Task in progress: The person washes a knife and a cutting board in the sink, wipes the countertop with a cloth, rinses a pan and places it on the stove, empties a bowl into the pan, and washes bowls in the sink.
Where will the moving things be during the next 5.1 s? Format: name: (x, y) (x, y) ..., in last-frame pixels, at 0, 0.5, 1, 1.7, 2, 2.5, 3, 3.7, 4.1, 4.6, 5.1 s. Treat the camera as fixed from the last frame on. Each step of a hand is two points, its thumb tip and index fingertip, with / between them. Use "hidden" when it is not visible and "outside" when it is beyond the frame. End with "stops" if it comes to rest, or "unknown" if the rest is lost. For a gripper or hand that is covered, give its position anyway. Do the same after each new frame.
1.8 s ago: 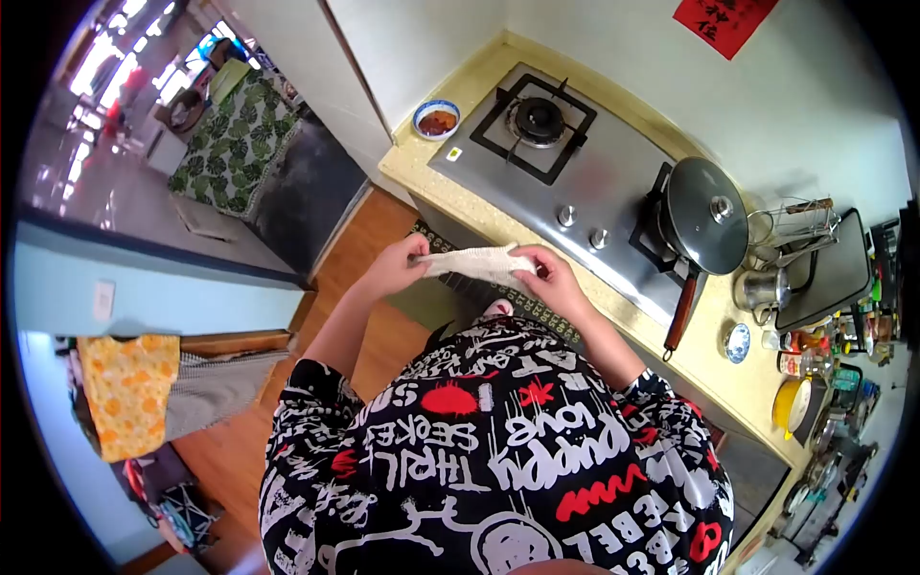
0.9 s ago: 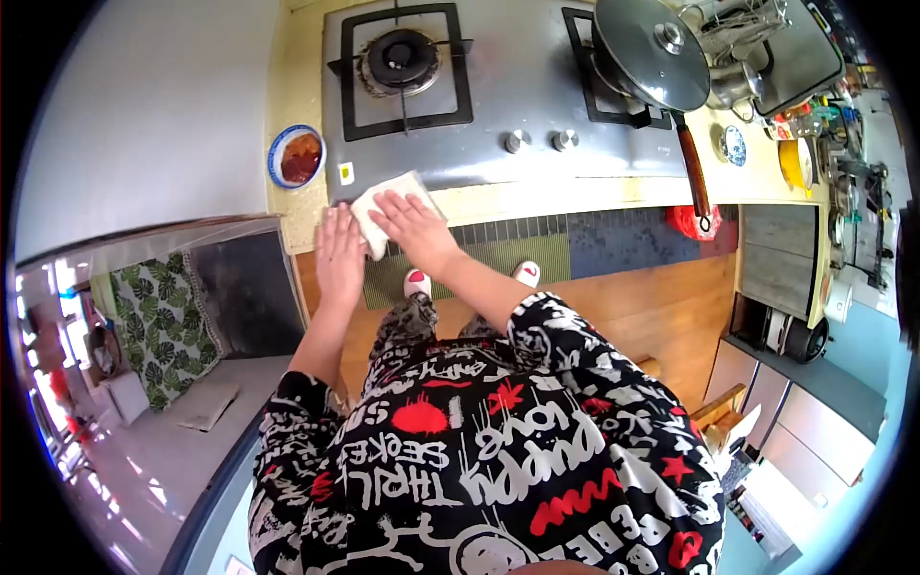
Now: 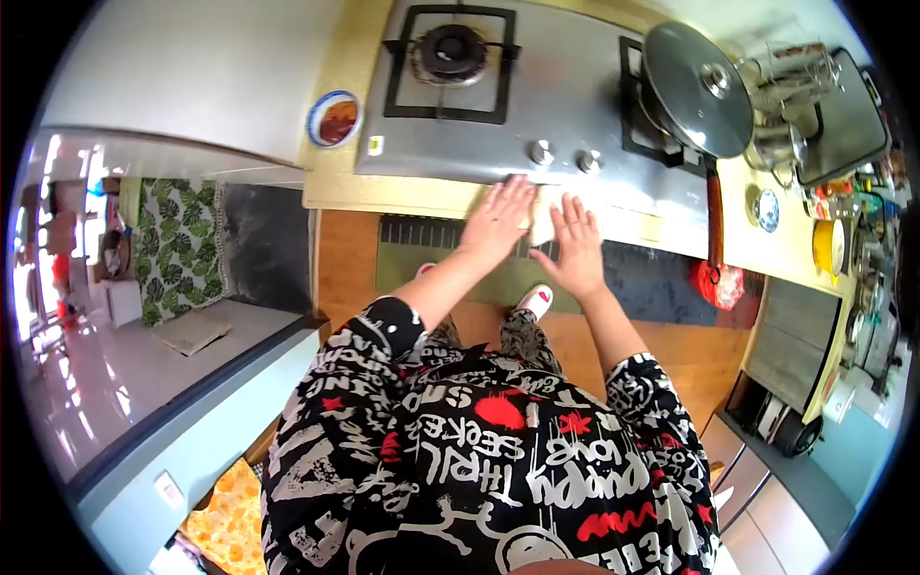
white cloth: (542, 216) (400, 196) (427, 193) stops
glass pan lid: (700, 88) (700, 88) (700, 88) (700, 88) (698, 85) (734, 102) (802, 298) (783, 246) stops
black frying pan with wooden handle: (690, 98) (690, 98) (690, 98) (690, 98) (690, 98) (690, 98) (690, 98) (695, 89) (718, 104) (837, 260) (848, 322)
left hand: (528, 229)/(533, 187) (360, 226)/(352, 188) (511, 301)/(537, 281) (642, 240)/(653, 220) (675, 215)/(682, 194) (724, 256)/(713, 244) (760, 224)/(746, 191) (734, 215)/(703, 203) (739, 235)/(726, 227) (806, 383)/(812, 362) (836, 371)/(836, 361)
right hand: (540, 247)/(560, 203) (413, 205)/(419, 174) (582, 294)/(591, 276) (752, 156)/(751, 132) (722, 80)/(720, 65) (770, 113)/(768, 96) (823, 304)/(825, 288) (794, 253)/(799, 241) (797, 284)/(806, 277) (815, 361)/(825, 355) (837, 372)/(840, 367)

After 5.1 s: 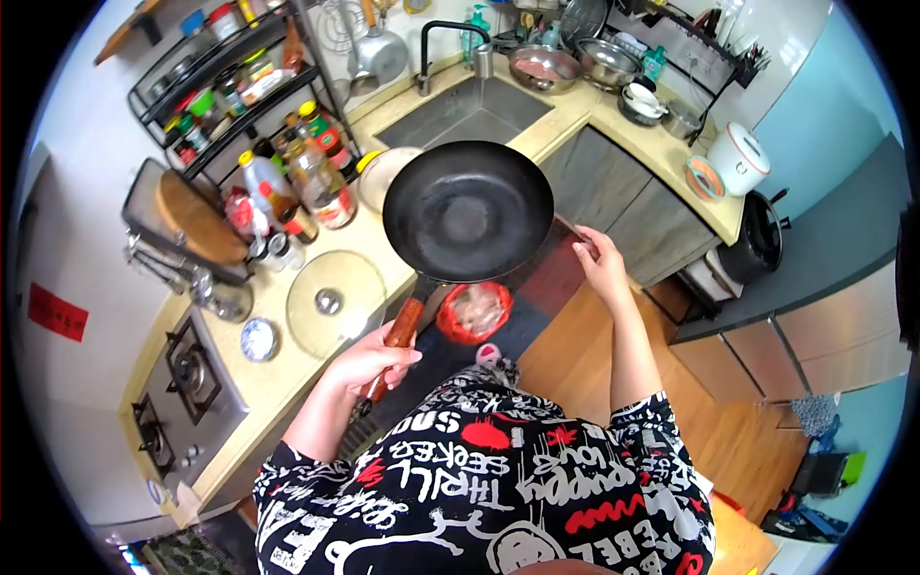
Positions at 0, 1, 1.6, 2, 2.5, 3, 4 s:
black frying pan with wooden handle: (467, 211) (483, 91) (489, 96) stops
metal faucet lever: hidden (439, 53) (430, 63) (431, 63) (431, 63) (431, 63) (423, 72)
left hand: (419, 356)/(409, 343) (519, 118)/(512, 124) (535, 129)/(525, 133) (540, 132)/(528, 136) (545, 134)/(530, 135) (548, 145)/(530, 145) (544, 134)/(538, 136)
right hand: (578, 247)/(579, 229) (455, 54)/(444, 50) (436, 59)/(428, 60) (437, 56)/(430, 61) (434, 59)/(433, 65) (433, 56)/(429, 64) (430, 67)/(424, 69)

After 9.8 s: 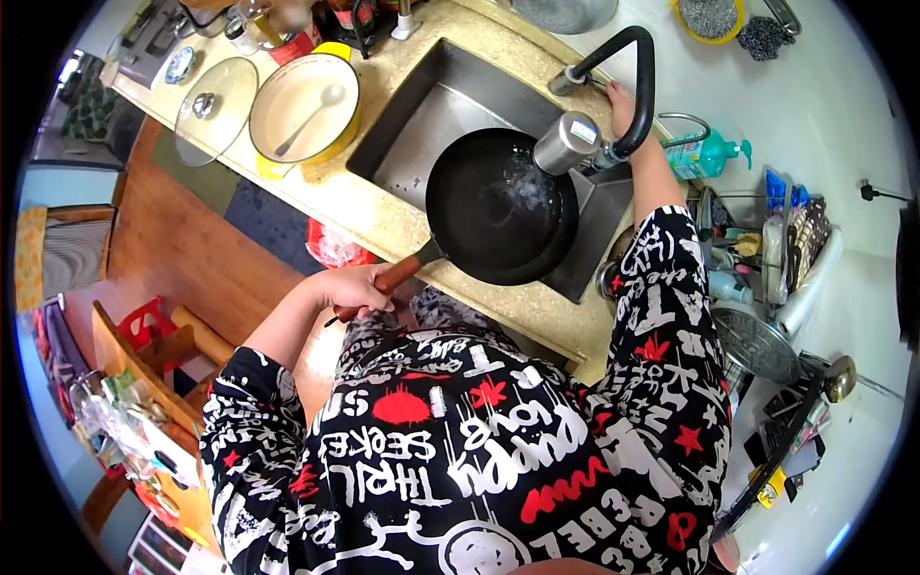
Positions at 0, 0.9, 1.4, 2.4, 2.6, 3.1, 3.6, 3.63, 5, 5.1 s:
black frying pan with wooden handle: (502, 207) (503, 207) (501, 206) (481, 217) (447, 227) (235, 267) (102, 222) (98, 216) (168, 6) (169, 3)
metal faucet lever: (599, 83) (598, 83) (597, 79) (564, 98) hidden hidden hidden hidden hidden hidden
left hand: (394, 312)/(407, 286) (391, 312)/(403, 289) (388, 311)/(401, 292) (375, 335)/(401, 313) (361, 370)/(376, 349) (255, 449)/(255, 442) (120, 360)/(116, 340) (113, 351)/(110, 331) (116, 74)/(121, 69) (118, 69)/(122, 65)
right hand: (607, 87)/(608, 82) (611, 88)/(609, 83) (596, 99)/(601, 91) (370, 307)/(378, 290) (347, 344)/(353, 323) (227, 429)/(228, 411) (108, 343)/(114, 343) (101, 335)/(107, 335) (117, 65)/(124, 66) (118, 61)/(125, 63)

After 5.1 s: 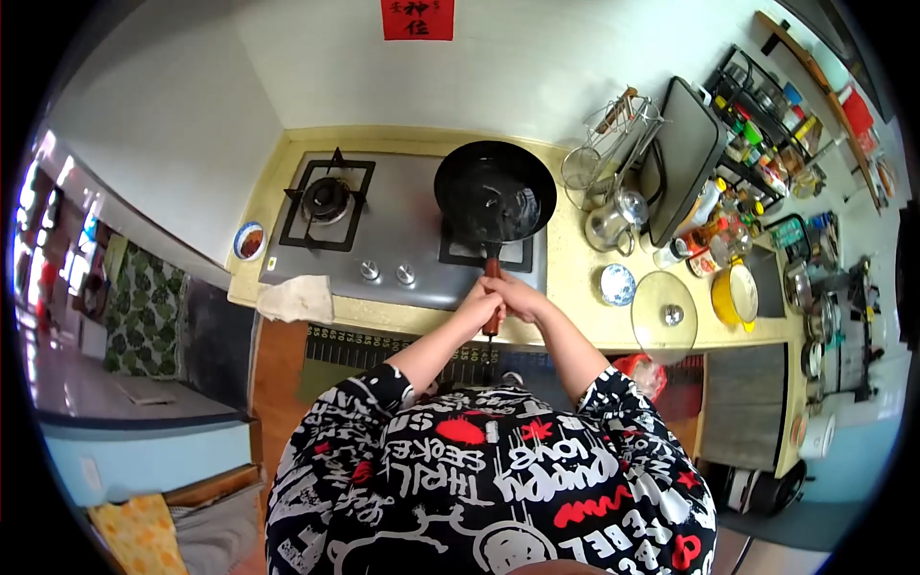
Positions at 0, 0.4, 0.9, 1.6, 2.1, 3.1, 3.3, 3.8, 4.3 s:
blue-rimmed porcelain bowl: (250, 241) (250, 241) (249, 241) (314, 254) (497, 206) (525, 185) (526, 186) (569, 218) (580, 329)
left hand: (503, 294)/(505, 287) (417, 285)/(411, 278) (246, 252)/(250, 255) (293, 255)/(305, 247) (419, 278)/(414, 262) (431, 267)/(404, 265) (432, 268)/(403, 265) (432, 224)/(424, 228) (563, 325)/(552, 309)
right hand: (484, 279)/(482, 283) (484, 285)/(496, 271) (398, 259)/(404, 229) (324, 255)/(339, 237) (511, 214)/(516, 199) (522, 179)/(529, 161) (522, 180)/(527, 159) (585, 233)/(586, 219) (594, 345)/(595, 323)

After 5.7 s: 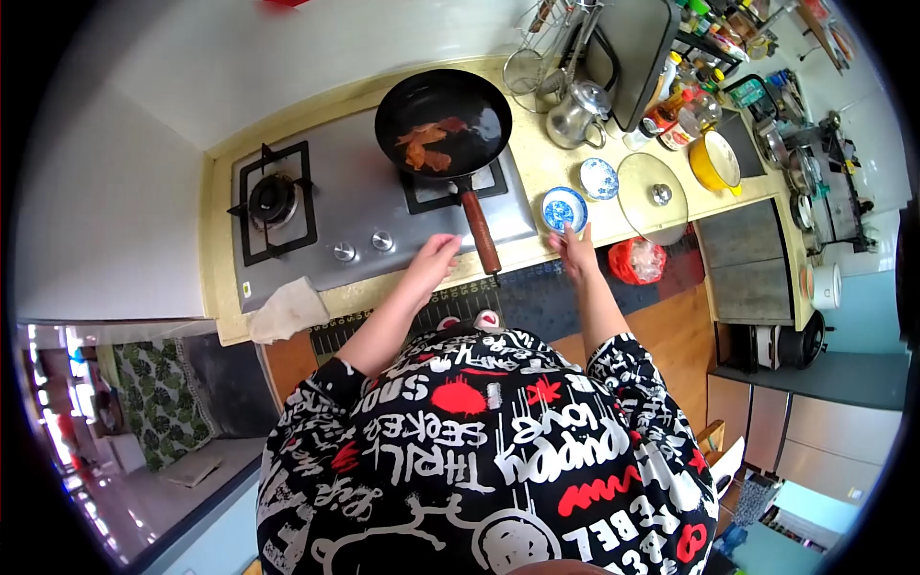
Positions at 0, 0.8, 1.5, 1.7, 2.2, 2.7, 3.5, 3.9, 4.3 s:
black frying pan with wooden handle: (443, 124) (445, 121) (446, 102) (443, 121) (438, 129) (442, 130) stops
blue-rimmed porcelain bowl: (563, 210) (562, 211) (562, 211) (562, 211) (562, 211) (562, 211) (584, 255) (569, 222) (640, 198)
small blue floral dish: (598, 178) (598, 178) (598, 178) (598, 178) (598, 178) (598, 178) (598, 178) (598, 179) (687, 209)
left hand: (459, 238)/(459, 242) (498, 217)/(500, 225) (510, 210)/(513, 224) (502, 222)/(499, 231) (491, 231)/(490, 239) (486, 231)/(482, 234) (589, 232)/(594, 242) (574, 199)/(586, 207) (657, 166)/(660, 179)
right hand: (570, 223)/(580, 221) (470, 238)/(474, 241) (477, 236)/(486, 240) (472, 245)/(479, 251) (465, 249)/(467, 255) (568, 229)/(552, 241) (626, 249)/(607, 236) (613, 187)/(604, 184) (698, 220)/(688, 209)

